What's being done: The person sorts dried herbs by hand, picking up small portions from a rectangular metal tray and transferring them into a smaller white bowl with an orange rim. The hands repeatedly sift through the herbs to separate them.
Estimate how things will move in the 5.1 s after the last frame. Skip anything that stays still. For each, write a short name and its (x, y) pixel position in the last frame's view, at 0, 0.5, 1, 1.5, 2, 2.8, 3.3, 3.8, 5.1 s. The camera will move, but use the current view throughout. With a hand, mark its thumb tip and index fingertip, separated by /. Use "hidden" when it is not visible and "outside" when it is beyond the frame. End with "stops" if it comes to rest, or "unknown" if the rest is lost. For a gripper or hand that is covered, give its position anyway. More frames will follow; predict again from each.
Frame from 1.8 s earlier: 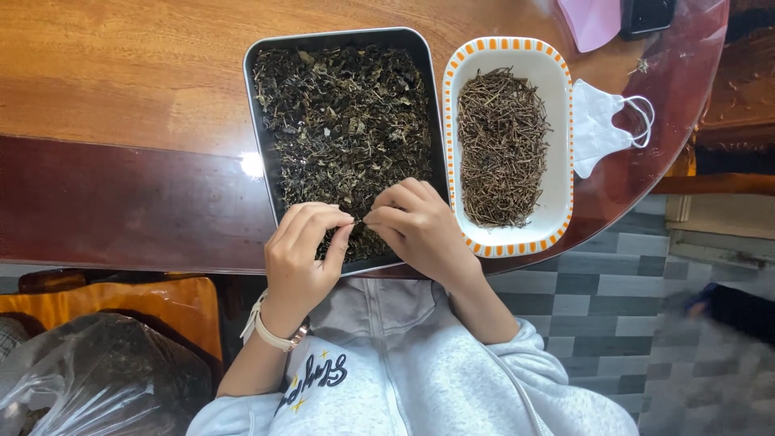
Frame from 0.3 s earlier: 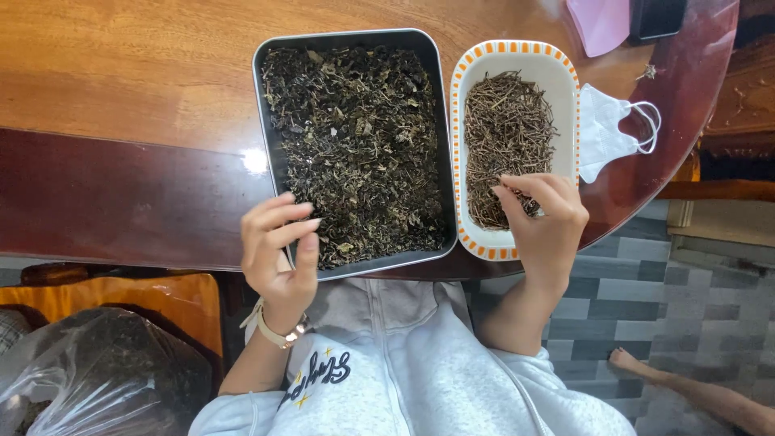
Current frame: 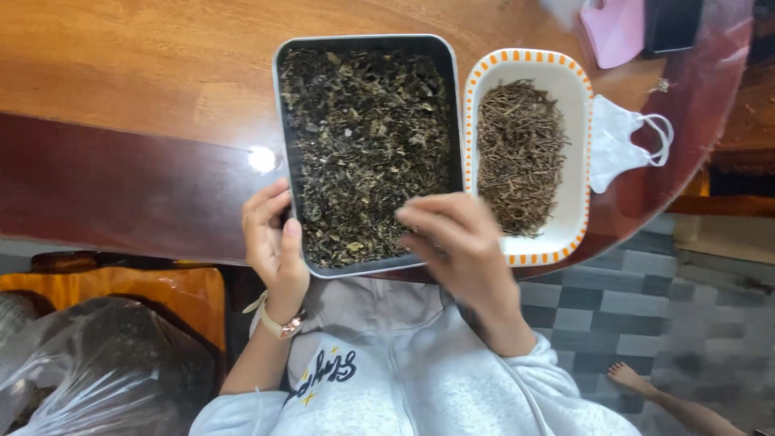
left hand: (288, 219)/(288, 196) (274, 220)/(282, 195) (280, 217)/(288, 195) (290, 219)/(297, 200) (290, 217)/(299, 202) (294, 215)/(305, 203) (294, 219)/(308, 210) (330, 201)/(326, 199) (358, 220)/(358, 220)
right hand: (402, 232)/(400, 217) (327, 257)/(294, 216) (335, 249)/(313, 225) (377, 215)/(364, 207) (404, 197)/(394, 198) (343, 205)/(341, 208) (370, 192)/(358, 189) (372, 186)/(360, 181) (369, 216)/(371, 218)

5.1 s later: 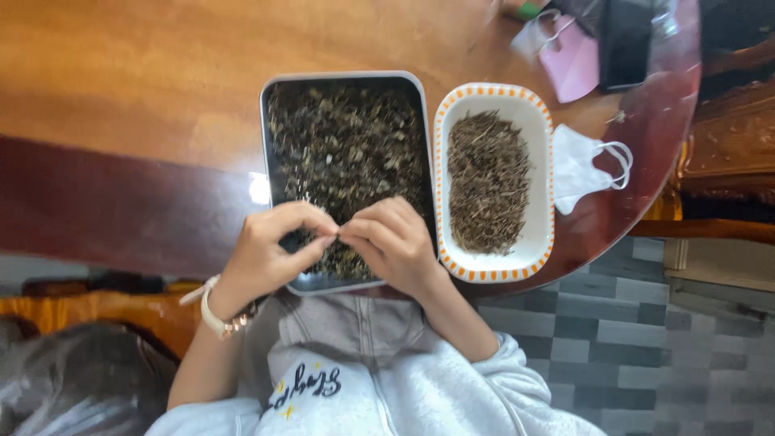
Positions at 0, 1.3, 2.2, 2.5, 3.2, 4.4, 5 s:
dried herb sprig: (338, 234) (356, 245) (357, 260) (354, 262) hidden hidden hidden
left hand: (333, 237)/(332, 235) (340, 240)/(341, 240) (342, 255)/(348, 251) (341, 261)/(343, 248) (345, 250)/(349, 234) (343, 252)/(355, 214) (340, 194)/(339, 167)
right hand: (341, 231)/(343, 233) (382, 257)/(378, 250) (374, 269)/(374, 265) (378, 263)/(378, 269) (474, 232)/(470, 239) (365, 247)/(363, 206) (384, 193)/(381, 174)

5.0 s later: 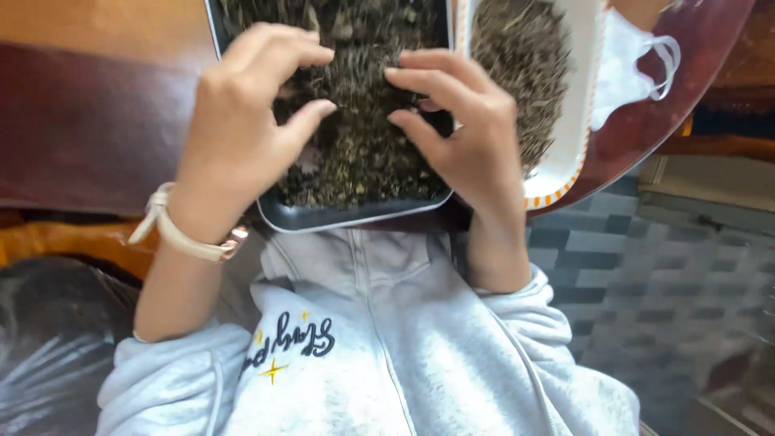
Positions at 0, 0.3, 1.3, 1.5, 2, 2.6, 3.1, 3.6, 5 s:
dried herb sprig: hidden hidden (342, 175) (348, 175) (361, 166) hidden hidden hidden hidden
dried herb sprig: hidden hidden hidden hidden hidden hidden (355, 173) (365, 172) (364, 187)
left hand: (330, 107)/(329, 65) (343, 152)/(329, 144) (333, 178)/(334, 179) (343, 175)/(345, 173) (349, 167)/(358, 164) (348, 176)/(330, 166) (349, 166)/(340, 172) (358, 173)/(355, 169) (360, 173)/(346, 181)
right hand: (392, 106)/(391, 77) (385, 153)/(383, 144) (352, 182)/(346, 171) (354, 177)/(356, 173) (369, 161)/(373, 168) (534, 140)/(534, 124) (423, 175)/(425, 163) (389, 180)/(397, 179) (365, 183)/(377, 185)

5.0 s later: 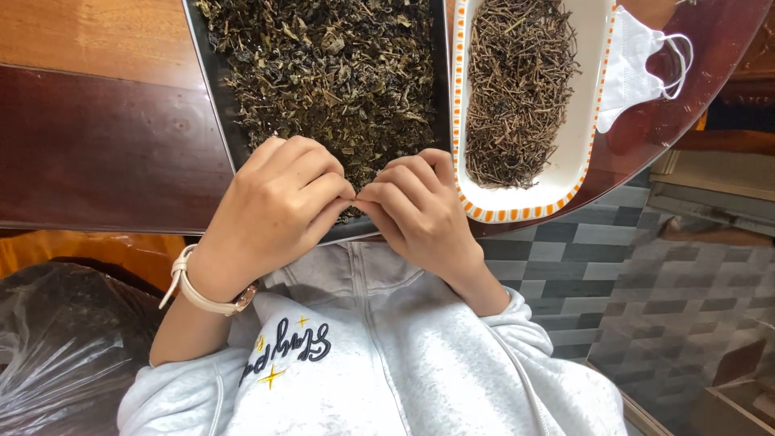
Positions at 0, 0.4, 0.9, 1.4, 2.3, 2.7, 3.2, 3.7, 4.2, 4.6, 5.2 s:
dried herb sprig: hidden hidden hidden (372, 167) (350, 201) (394, 182) hidden hidden hidden hidden hidden
left hand: (351, 186)/(336, 194) (337, 174)/(335, 177) (322, 175)/(311, 184) (315, 162)/(307, 178) (344, 195)/(333, 193) (342, 177)/(342, 172) (347, 150)/(391, 105) (285, 104)/(304, 102) (298, 130)/(292, 127) (300, 168)/(293, 157) (358, 189)/(343, 162)
right hand: (356, 197)/(368, 197) (501, 137)/(504, 147) (383, 180)/(384, 180) (382, 163)/(386, 167) (361, 201)/(354, 197) (404, 175)/(391, 189) (506, 146)/(505, 122) (521, 150)/(520, 149) (380, 195)/(379, 198) (347, 166)/(347, 177) (354, 186)/(355, 186)

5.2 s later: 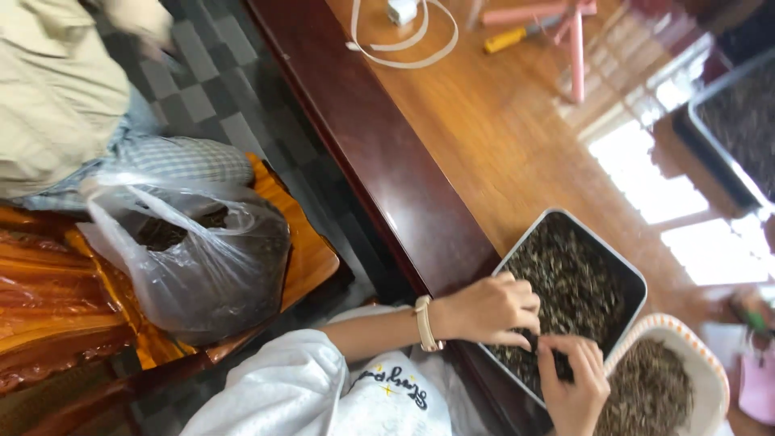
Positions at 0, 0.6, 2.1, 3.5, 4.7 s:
dried herb sprig: hidden hidden hidden (543, 341) (549, 313)
left hand: (527, 349)/(532, 330) (532, 350)/(535, 343) (527, 316)/(522, 321) (546, 335)/(542, 338) (545, 310)/(550, 306)
right hand: (547, 342)/(543, 343) (541, 349)/(539, 353) (563, 340)/(571, 327) (547, 343)/(539, 346) (545, 338)/(547, 331)

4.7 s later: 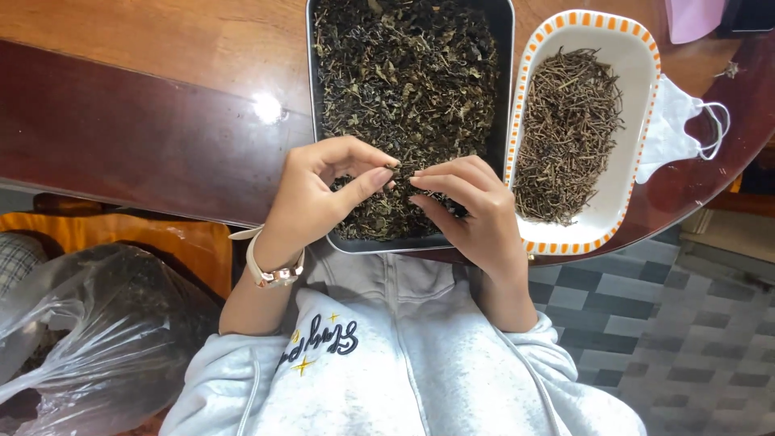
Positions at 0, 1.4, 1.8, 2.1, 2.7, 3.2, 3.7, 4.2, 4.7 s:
dried herb sprig: hidden hidden (379, 174) (367, 168) (364, 150) (405, 179) (426, 202) hidden hidden
left hand: (389, 172)/(393, 158) (369, 156)/(365, 159) (371, 169)/(372, 172) (369, 175)/(360, 167) (366, 157)/(362, 152) (401, 184)/(403, 175) (415, 201)/(424, 201) (402, 178)/(411, 168) (423, 210)/(455, 185)
right hand: (417, 192)/(412, 185) (426, 180)/(421, 188) (413, 175)/(416, 183) (422, 166)/(418, 170) (398, 170)/(399, 178) (442, 189)/(437, 193) (439, 197)/(428, 213) (573, 164)/(562, 160) (541, 176)/(549, 165)

